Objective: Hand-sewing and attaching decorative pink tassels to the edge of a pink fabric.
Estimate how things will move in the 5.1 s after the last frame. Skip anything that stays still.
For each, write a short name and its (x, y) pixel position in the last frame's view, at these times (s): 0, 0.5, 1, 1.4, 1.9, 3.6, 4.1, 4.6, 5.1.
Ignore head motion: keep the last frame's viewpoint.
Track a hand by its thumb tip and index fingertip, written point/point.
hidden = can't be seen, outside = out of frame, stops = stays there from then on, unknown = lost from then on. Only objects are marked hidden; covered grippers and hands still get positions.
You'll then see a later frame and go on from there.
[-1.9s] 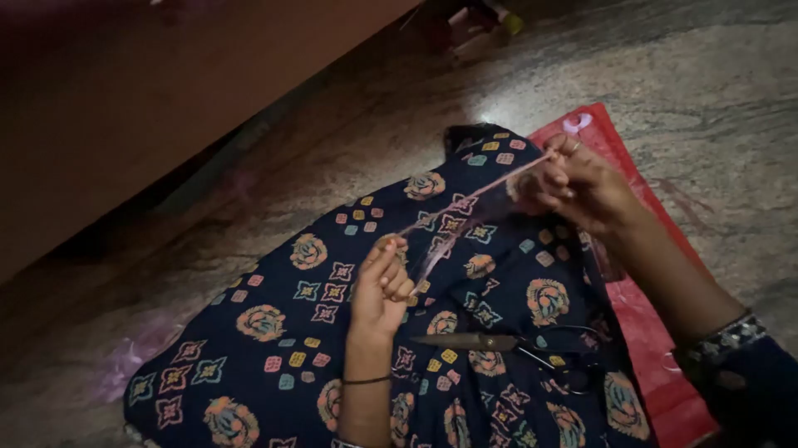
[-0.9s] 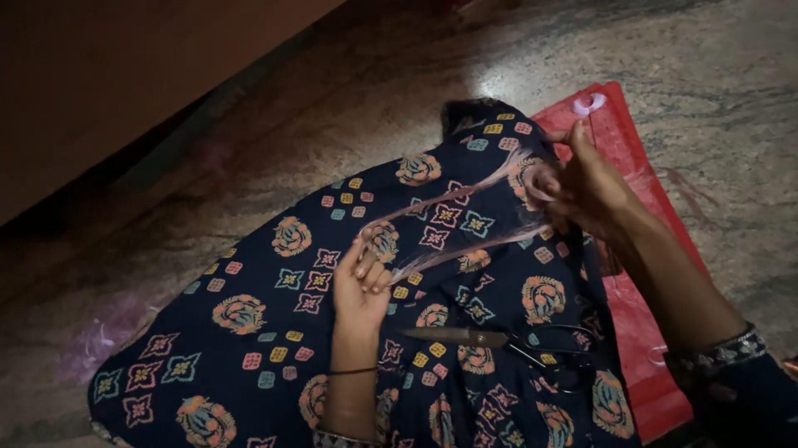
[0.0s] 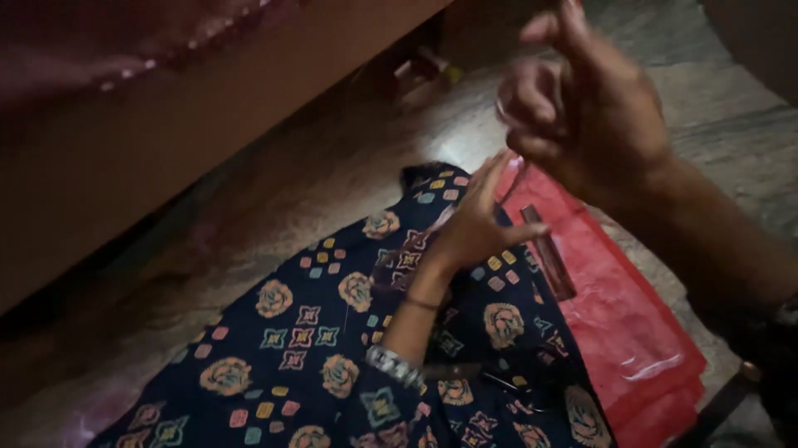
thin pale pink thread bundle: (514, 180) (551, 140) (379, 333) (260, 446) outside outside stops
left hand: (544, 234)/(508, 152) (458, 230)/(474, 239) (356, 349)/(371, 364) outside outside outside outside outside outside
right hand: (576, 9)/(522, 47) outside (370, 341)/(351, 328) (394, 304)/(392, 312) (281, 410)/(276, 407) (302, 244)/(299, 234) (304, 287)/(313, 276) (310, 267)/(311, 260) (167, 407)/(166, 389)

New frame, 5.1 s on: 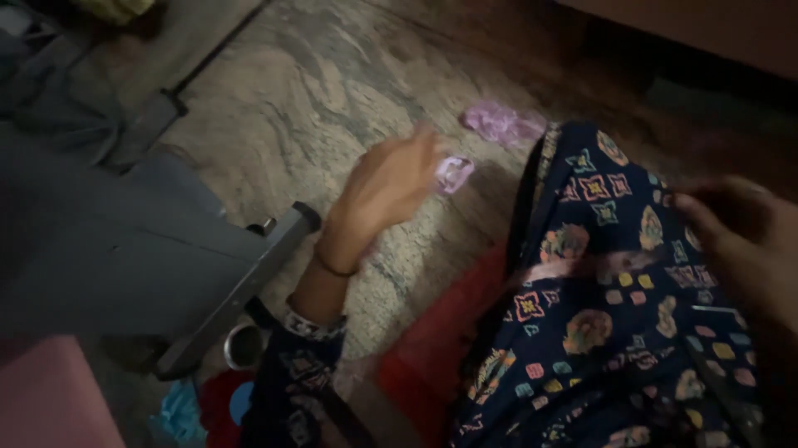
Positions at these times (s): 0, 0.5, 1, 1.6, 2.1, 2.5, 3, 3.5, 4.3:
large dusty pink thread skein: (372, 255) (484, 255) (561, 266) (688, 189) (744, 73) (730, 112) (662, 107) (611, 117) (558, 110)
left hand: (439, 155)/(428, 150) (602, 143)/(554, 162) (631, 221)/(645, 133) (755, 45)/outside outside outside outside outside outside
right hand: (684, 210)/(682, 200) (620, 184)/(597, 194) (657, 181)/(661, 178) (709, 113)/(691, 112) outside outside outside/(784, 29) (652, 329)/(596, 299) (715, 311)/(693, 294)

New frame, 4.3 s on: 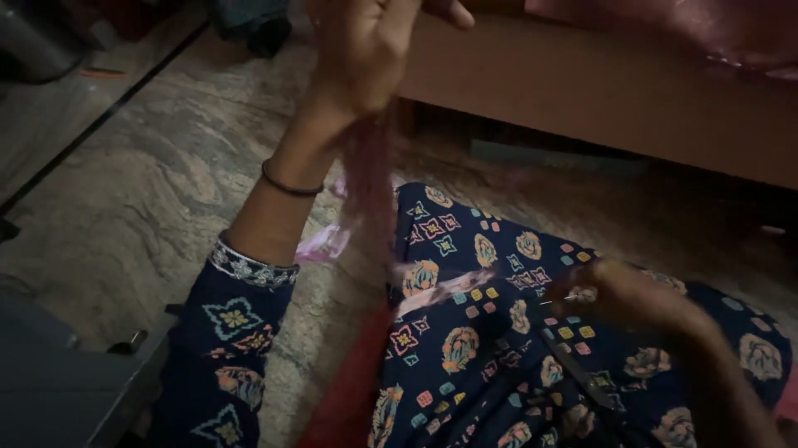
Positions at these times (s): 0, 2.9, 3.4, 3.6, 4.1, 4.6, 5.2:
large dusty pink thread skein: (369, 180) (213, 319) (267, 346) (272, 339) (314, 367) stops
thin pale pink thread bundle: (511, 199) hidden hidden hidden (539, 322) (440, 333) (451, 353)
left hand: outside/(457, 5) (212, 251)/(211, 262) (362, 300)/(357, 308) (344, 301)/(338, 307) (555, 252)/(566, 195) (328, 311)/(337, 315) (359, 331)/(363, 340)

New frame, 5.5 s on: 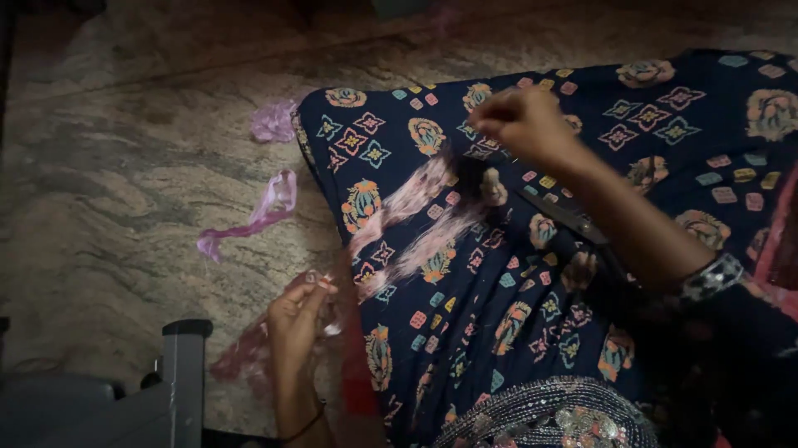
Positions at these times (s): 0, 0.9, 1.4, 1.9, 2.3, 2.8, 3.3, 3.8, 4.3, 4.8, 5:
thin pale pink thread bundle: (405, 202) (441, 207) (417, 190) (428, 162) (415, 167) (387, 238) (392, 240) (408, 241) (420, 239) (443, 191) (435, 235)
left hand: (322, 285)/(332, 290) (397, 231)/(381, 203) (390, 175)/(401, 199) (346, 163)/(358, 187) (321, 174)/(322, 184) (480, 213)/(472, 215) (490, 236)/(480, 225) (511, 226)/(511, 213) (543, 233)/(543, 221) (459, 150)/(463, 143) (401, 145)/(405, 146)
right hand: (478, 130)/(470, 123) (391, 183)/(390, 197) (403, 189)/(388, 191) (510, 155)/(514, 175) (513, 154)/(507, 158) (479, 224)/(470, 232) (499, 218)/(493, 228) (527, 212)/(521, 216) (557, 219)/(548, 222) (465, 209)/(444, 213) (446, 225)/(439, 240)

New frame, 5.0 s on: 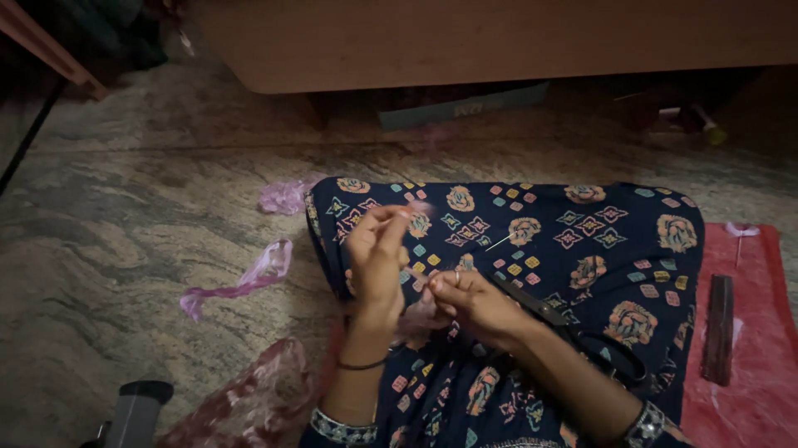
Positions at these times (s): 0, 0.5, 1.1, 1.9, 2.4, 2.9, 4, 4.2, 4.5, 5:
thin pale pink thread bundle: (421, 292) (432, 290) (409, 292) (420, 285) (433, 270) (437, 274) (440, 276) (431, 289) stops
sewing needle: (499, 243) (499, 243) (477, 228) (449, 210) (468, 240) (471, 242) (431, 245) (422, 244) hidden hidden
left hand: (405, 213)/(407, 215) (404, 228)/(407, 223) (407, 235)/(407, 228) (418, 231)/(424, 227) (428, 245)/(433, 238) (429, 243)/(434, 237) (410, 234)/(420, 233) (405, 233)/(414, 233) (419, 238)/(427, 238) (410, 232)/(418, 237)
right hand: (432, 284)/(425, 296) (474, 284)/(461, 274) (493, 264)/(498, 262) (469, 217)/(468, 220) (475, 235)/(482, 237) (478, 238)/(485, 243) (452, 258)/(455, 264) (439, 247)/(435, 240) (437, 237)/(424, 224) (433, 234)/(432, 228)

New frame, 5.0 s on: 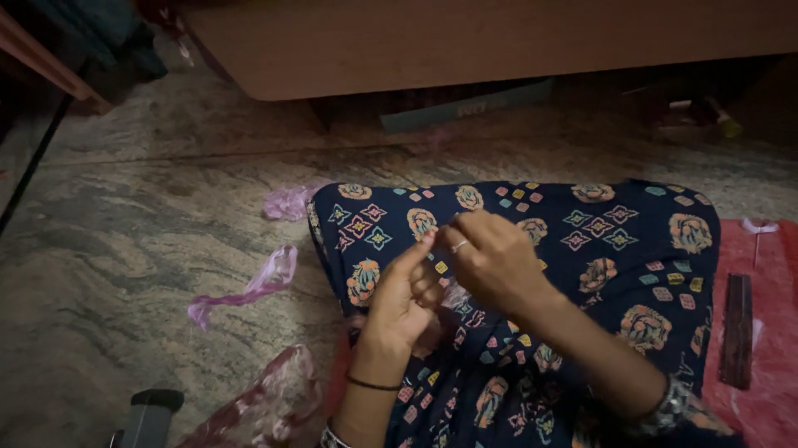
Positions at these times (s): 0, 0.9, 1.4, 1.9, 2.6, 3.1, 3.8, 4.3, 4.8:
thin pale pink thread bundle: (449, 292) (443, 271) (446, 281) (449, 279) (449, 270) (439, 281) (436, 288) (441, 282) (433, 269)
sewing needle: hidden (455, 241) hidden hidden (454, 247) (445, 242) (436, 253) (436, 239) (448, 224)
left hand: (422, 237)/(431, 242) (441, 241)/(448, 231) (447, 238)/(450, 232) (433, 229)/(436, 233) (468, 262)/(448, 239) (430, 235)/(431, 234) (420, 247)/(430, 247) (413, 242)/(426, 241) (411, 247)/(423, 250)
right hand: (448, 240)/(446, 234) (459, 231)/(454, 238) (459, 233)/(454, 237) (452, 236)/(443, 230) (468, 235)/(461, 240) (458, 256)/(447, 261) (453, 265)/(445, 252) (455, 250)/(445, 239) (461, 237)/(454, 230)

